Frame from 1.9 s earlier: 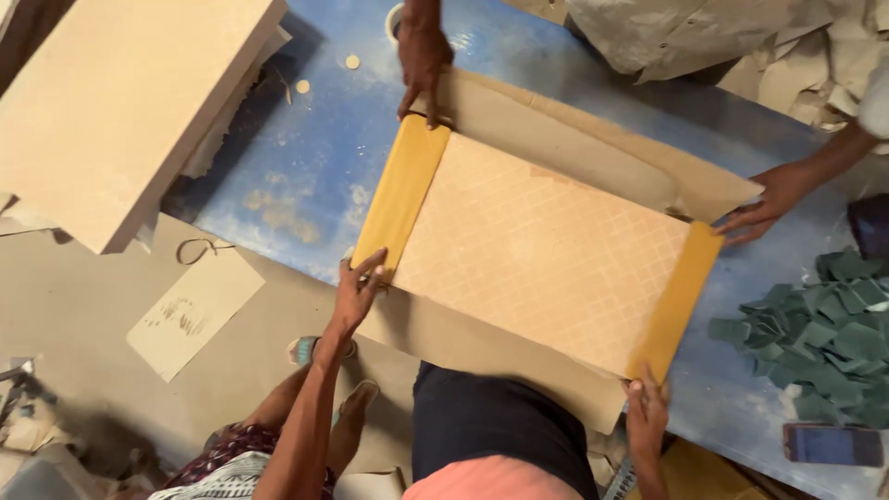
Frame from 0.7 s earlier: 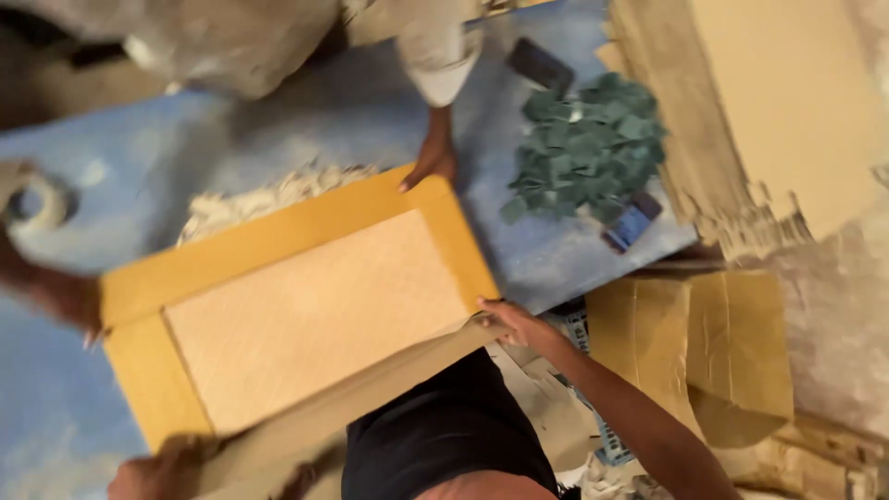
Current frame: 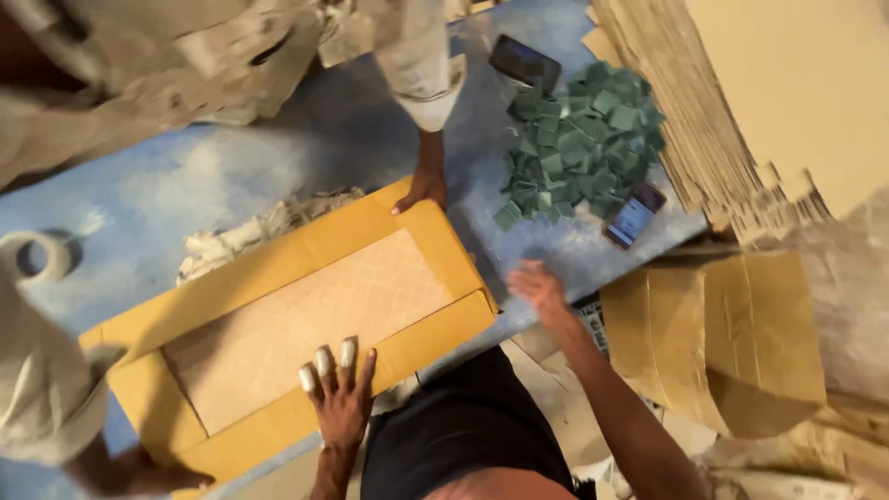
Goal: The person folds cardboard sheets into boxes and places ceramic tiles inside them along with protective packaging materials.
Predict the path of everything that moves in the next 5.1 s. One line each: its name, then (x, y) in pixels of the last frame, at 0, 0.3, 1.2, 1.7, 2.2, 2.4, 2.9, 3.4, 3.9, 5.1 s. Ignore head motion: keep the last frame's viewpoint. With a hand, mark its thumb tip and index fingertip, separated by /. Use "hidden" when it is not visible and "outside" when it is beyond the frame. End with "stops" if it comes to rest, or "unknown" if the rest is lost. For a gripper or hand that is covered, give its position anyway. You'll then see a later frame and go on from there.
yellow and brown cardboard box sheet: (292, 337) (296, 318) (276, 56) hidden hidden hidden hidden hidden hidden hidden
stack of beige ceramic tiles: (303, 331) (319, 311) hidden hidden hidden hidden hidden hidden hidden hidden
yellow and brown cardboard box sheet: (803, 76) (803, 76) outside outside outside (709, 51) (400, 356) (338, 443) (333, 412) (338, 346)
left hand: (374, 393)/(373, 356) (397, 369)/(374, 332) (532, 308)/(513, 288) (548, 295)/(529, 284) (582, 230)/(550, 218) (609, 173)/(578, 161) (417, 428)/(433, 422) (435, 469)/outside (453, 389)/(408, 428) (421, 381)/(383, 433)
right hand: (504, 275)/(490, 277) (470, 323)/(478, 306) (750, 115)/(791, 74) (773, 92)/(779, 78) (729, 170)/(724, 156) (697, 258)/(687, 240) (572, 352)/(552, 353) (498, 397)/(469, 376) (475, 377)/(448, 356) (595, 296)/(586, 274)

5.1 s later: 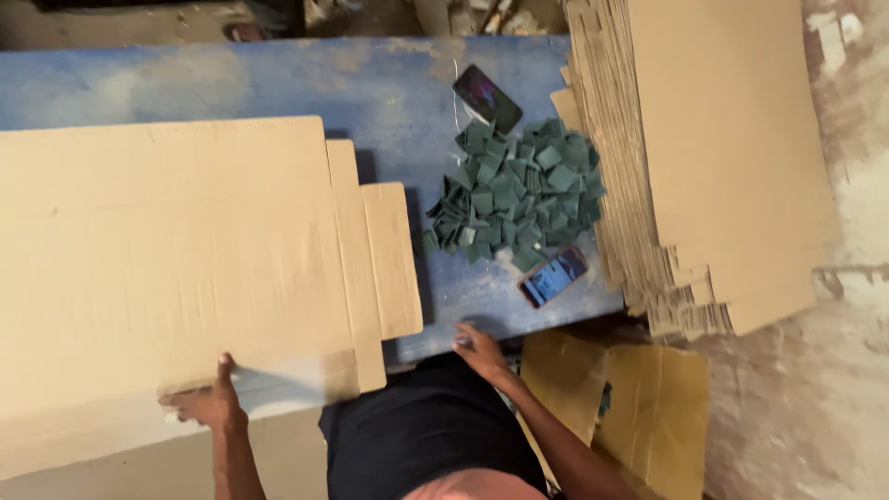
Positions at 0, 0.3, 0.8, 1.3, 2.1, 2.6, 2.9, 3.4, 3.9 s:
yellow and brown cardboard box sheet: (153, 278) (169, 274) (201, 248) stops
green plastic corner protector: hidden hidden hidden (551, 257) (528, 336) (512, 359) (509, 356) (505, 355) (480, 333)
green plastic corner protector: hidden hidden hidden hidden (408, 411) (389, 401) (382, 399) (389, 407) (450, 422)
left hand: (233, 359)/(164, 400) (330, 380)/(269, 376) (448, 382)/(406, 368) (517, 323)/(495, 299) (400, 407)/(364, 401) (385, 406)/(345, 392) (377, 400)/(364, 403) (387, 411)/(364, 401) (446, 441)/(439, 405)
right hand: (454, 343)/(456, 320) (537, 285)/(542, 273) (554, 242)/(558, 231) (557, 249)/(557, 254) (530, 325)/(533, 328) (517, 356)/(503, 350) (514, 353)/(501, 349) (508, 350)/(496, 349) (481, 326)/(479, 333)

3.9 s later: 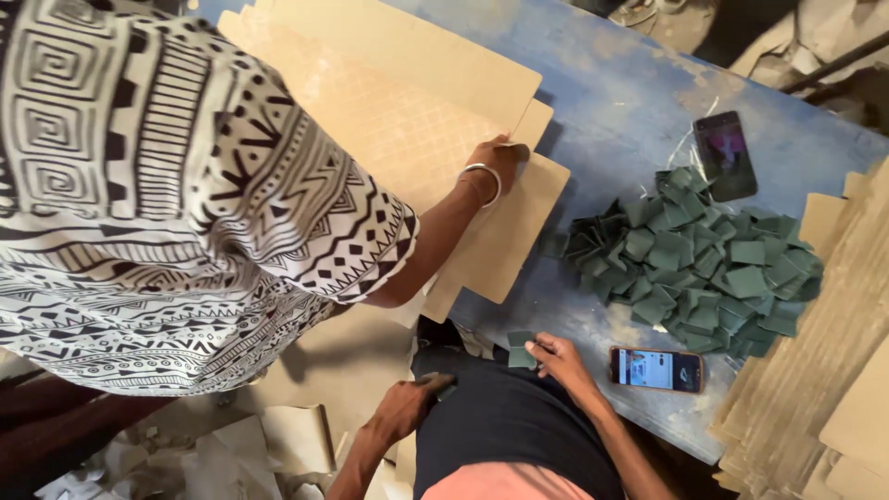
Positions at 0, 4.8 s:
green plastic corner protector: (522, 350) (492, 274)
green plastic corner protector: (442, 389) (260, 169)
left hand: (427, 398)/(445, 371) (260, 171)/(264, 178)
right hand: (527, 344)/(521, 350) (493, 273)/(486, 263)

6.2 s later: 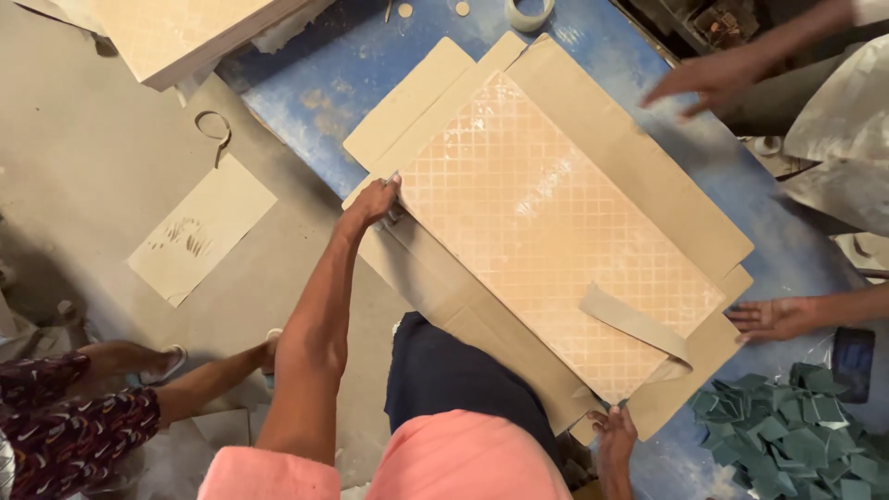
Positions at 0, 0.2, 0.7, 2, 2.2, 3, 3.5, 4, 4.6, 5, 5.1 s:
yellow and brown cardboard box sheet: (545, 243) (545, 243) (559, 232) (557, 264) (580, 254) (684, 310) (887, 269) hidden hidden hidden hidden
stack of beige ceramic tiles: (558, 236) (558, 236) (558, 236) (560, 260) (577, 251) (678, 304) outside hidden hidden hidden hidden
yellow and brown cardboard box sheet: hidden hidden hidden hidden hidden outside outside outside (614, 275) (543, 248) (527, 238)
left hand: (397, 177)/(386, 187) (401, 175)/(390, 186) (395, 174)/(386, 180) (408, 197)/(390, 199) (416, 193)/(386, 193) (572, 357)/(599, 350) outside (872, 499)/(839, 461) (497, 339)/(501, 332) (458, 340)/(456, 342) (453, 338)/(453, 339)
right hand: (614, 405)/(609, 400) (615, 403)/(610, 400) (613, 404)/(609, 412) (609, 411)/(598, 407) (603, 414)/(583, 426) outside outside outside (569, 458)/(572, 433) (567, 376)/(582, 347) (559, 371)/(575, 344)

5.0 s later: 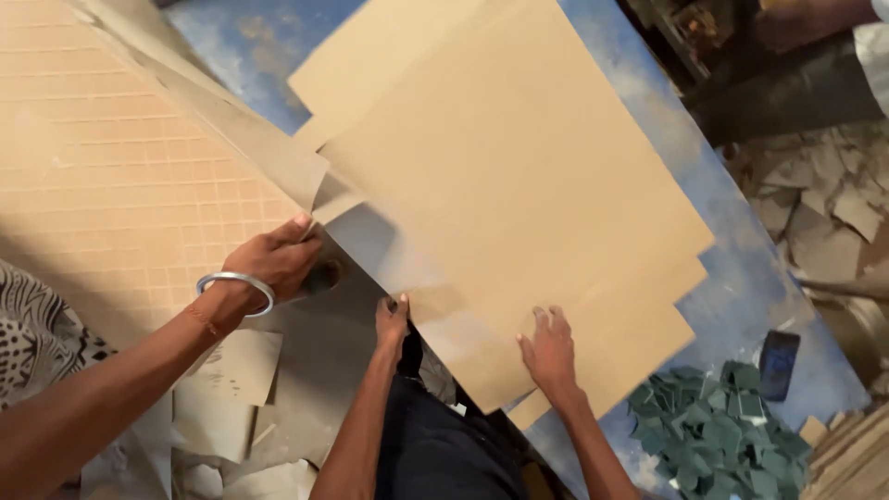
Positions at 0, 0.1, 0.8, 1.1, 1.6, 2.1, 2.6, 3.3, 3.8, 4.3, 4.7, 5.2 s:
yellow and brown cardboard box sheet: (507, 201) (490, 189) (526, 206) stops
stack of beige ceramic tiles: (118, 181) (118, 181) (118, 181) (118, 181) (118, 181) (118, 181) (118, 181) (118, 181) (118, 181) (540, 182) (520, 164) (527, 159)
green plastic corner protector: hidden hidden hidden hidden (654, 494) outside outside (491, 389) (348, 86) (333, 88) (349, 86) (342, 94)
green plastic corner protector: hidden hidden hidden hidden hidden hidden hidden (543, 472) (573, 419) (606, 171) (609, 139) (606, 157)
left hand: (404, 298)/(402, 302) (399, 298)/(399, 299) (552, 279)/(562, 286) (650, 348)/(637, 322) outside/(543, 475) outside/(616, 488) outside/(602, 495) (496, 386)/(483, 380) (351, 82)/(334, 92) (347, 93)/(323, 109) (354, 83)/(336, 107) (343, 121)/(328, 118)
right hand: (518, 339)/(537, 310) (511, 335)/(530, 307) (629, 442)/(636, 432) (665, 416)/(672, 423) outside/(668, 497) outside outside (539, 474)/(542, 456) (571, 422)/(575, 417) (616, 170)/(624, 166) (612, 139)/(613, 138) (612, 156)/(620, 149)

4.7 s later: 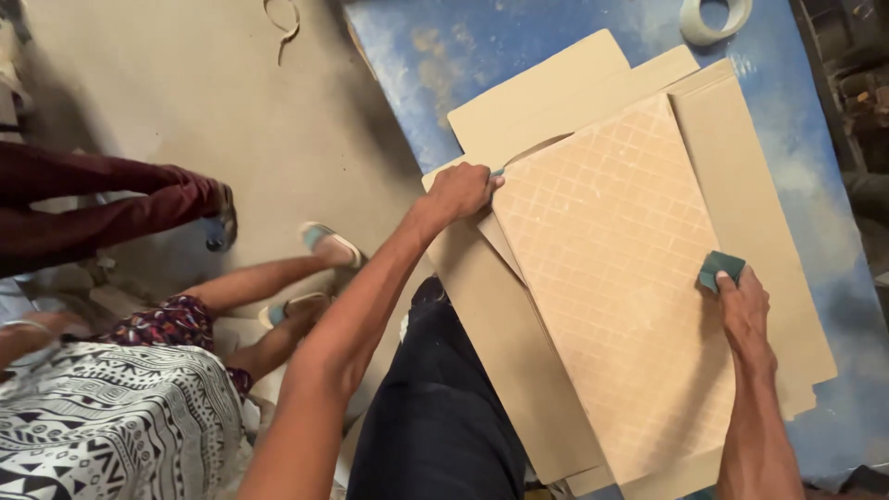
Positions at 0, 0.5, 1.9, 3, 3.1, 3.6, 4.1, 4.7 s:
yellow and brown cardboard box sheet: (625, 285) (625, 285) (625, 285) (625, 285) (625, 285) (634, 327) (639, 342) (632, 321)
stack of beige ceramic tiles: (625, 285) (627, 283) (680, 378) stops
green plastic corner protector: (496, 179) (487, 178) (477, 197) (472, 196) (476, 201) (483, 220) (506, 216) hidden
green plastic corner protector: (720, 271) (711, 287) (592, 487) (601, 492) (602, 493) (600, 495) (615, 499) hidden
left hand: (502, 181)/(480, 191) (483, 201)/(471, 194) (498, 182)/(477, 200) (493, 180)/(474, 198) (501, 183)/(479, 202) (503, 206)/(490, 217) (502, 212)/(493, 208) (501, 238)/(520, 202)
right hand: (722, 274)/(724, 269) (718, 290)/(728, 283) (608, 491)/(600, 472) (624, 496)/(621, 480) (625, 498)/(621, 481) (618, 498)/(618, 490) outside/(612, 494) outside

